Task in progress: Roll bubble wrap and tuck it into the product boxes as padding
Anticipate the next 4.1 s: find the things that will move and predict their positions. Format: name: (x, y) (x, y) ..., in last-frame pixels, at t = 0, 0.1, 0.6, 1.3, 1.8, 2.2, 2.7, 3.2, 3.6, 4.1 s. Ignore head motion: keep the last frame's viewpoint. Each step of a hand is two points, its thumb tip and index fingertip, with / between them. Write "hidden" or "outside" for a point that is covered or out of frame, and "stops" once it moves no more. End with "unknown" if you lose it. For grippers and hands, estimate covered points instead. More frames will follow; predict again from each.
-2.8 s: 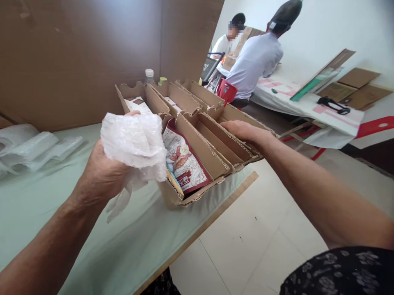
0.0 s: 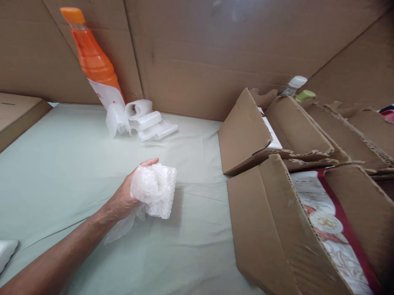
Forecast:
bunch of bubble wrap: (154, 190) (153, 190) (137, 182) (147, 106) (146, 120) (144, 118) (142, 120) (135, 118) stops
cardboard box with snack bags: (311, 229) (311, 229) (311, 229) (311, 229) (311, 229) (311, 229) (311, 229) (311, 229) (292, 214) (187, 223)
left hand: (155, 192)/(156, 160) (156, 193)/(156, 160) (147, 180)/(146, 152) (138, 113)/(119, 81) (137, 145)/(141, 133) (133, 141)/(137, 131) (141, 143)/(141, 135) (136, 145)/(138, 143) (139, 162)/(140, 150) (104, 230)/(110, 195)

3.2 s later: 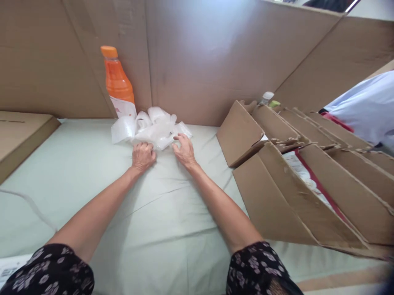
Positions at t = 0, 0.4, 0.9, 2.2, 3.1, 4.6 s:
cardboard box with snack bags: (292, 197) (287, 190) (220, 211) (169, 176) (155, 180) (141, 162)
left hand: (152, 152)/(153, 151) (160, 167)/(158, 156) (149, 226)/(145, 196) (132, 209)/(130, 201) (133, 211)/(127, 205) (135, 196)/(125, 190)
right hand: (173, 145)/(172, 140) (288, 194)/(306, 174) (246, 285)/(221, 286) (185, 142)/(183, 144) (239, 206)/(237, 197) (211, 144)/(210, 138)

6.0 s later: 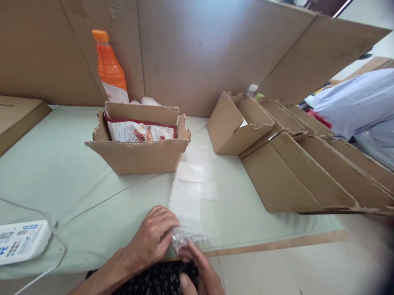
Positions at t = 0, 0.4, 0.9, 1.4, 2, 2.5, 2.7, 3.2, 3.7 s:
bubble wrap sheet: (187, 205) (180, 207) (183, 212) (177, 223) (178, 211) (177, 203) (177, 204) (177, 209) (174, 213)
left hand: (171, 228)/(180, 229) (165, 227)/(169, 212) (170, 228)/(176, 213) (162, 245)/(163, 254) (160, 243)/(163, 234) (154, 256)/(163, 238) (156, 233)/(163, 226) (159, 236)/(167, 225) (159, 236)/(168, 219)

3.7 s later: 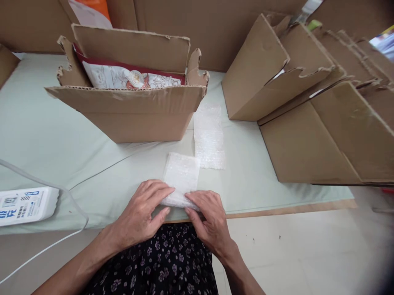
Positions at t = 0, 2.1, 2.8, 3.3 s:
cardboard box with snack bags: (135, 92) (135, 92) (167, 107) (135, 129)
bubble wrap sheet: (180, 182) (163, 114) stops
left hand: (167, 204)/(175, 190) (154, 180)/(159, 166) (122, 138)/(107, 116) (78, 161)/(62, 146)
right hand: (189, 206)/(183, 197) (164, 61)/(159, 61) (192, 132)/(193, 126) (163, 159)/(164, 141)

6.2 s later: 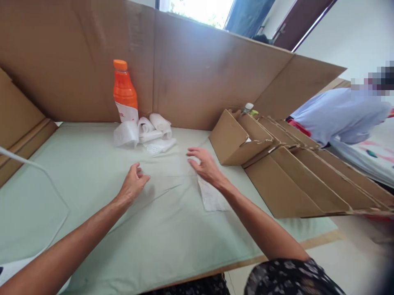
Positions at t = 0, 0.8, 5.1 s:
cardboard box with white carton: (237, 139) (231, 138) (172, 157)
left hand: (148, 174)/(139, 163) (205, 172)/(199, 166) unknown
right hand: (188, 161)/(183, 158) (262, 145)/(256, 145) (262, 166)/(257, 164)

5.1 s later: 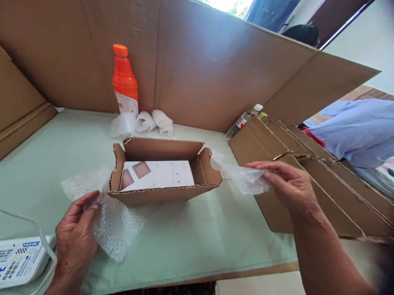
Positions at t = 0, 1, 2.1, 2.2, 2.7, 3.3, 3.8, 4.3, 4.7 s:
bubble wrap sheet: hidden (112, 212) (222, 214) (222, 215) (219, 213) (219, 212) (217, 201) (218, 202) (222, 205)
bubble wrap sheet: (241, 175) (217, 197) (221, 169) (221, 169) (221, 169) (221, 169) (221, 169) (222, 171) (227, 176)
right hand: (259, 172)/(254, 169) (217, 181)/(214, 175) (226, 181)/(225, 183) (225, 181)/(223, 182) (216, 182)/(217, 185) (234, 251)/(224, 231) (232, 220)/(227, 216) (230, 233)/(223, 235) (233, 229)/(228, 227)

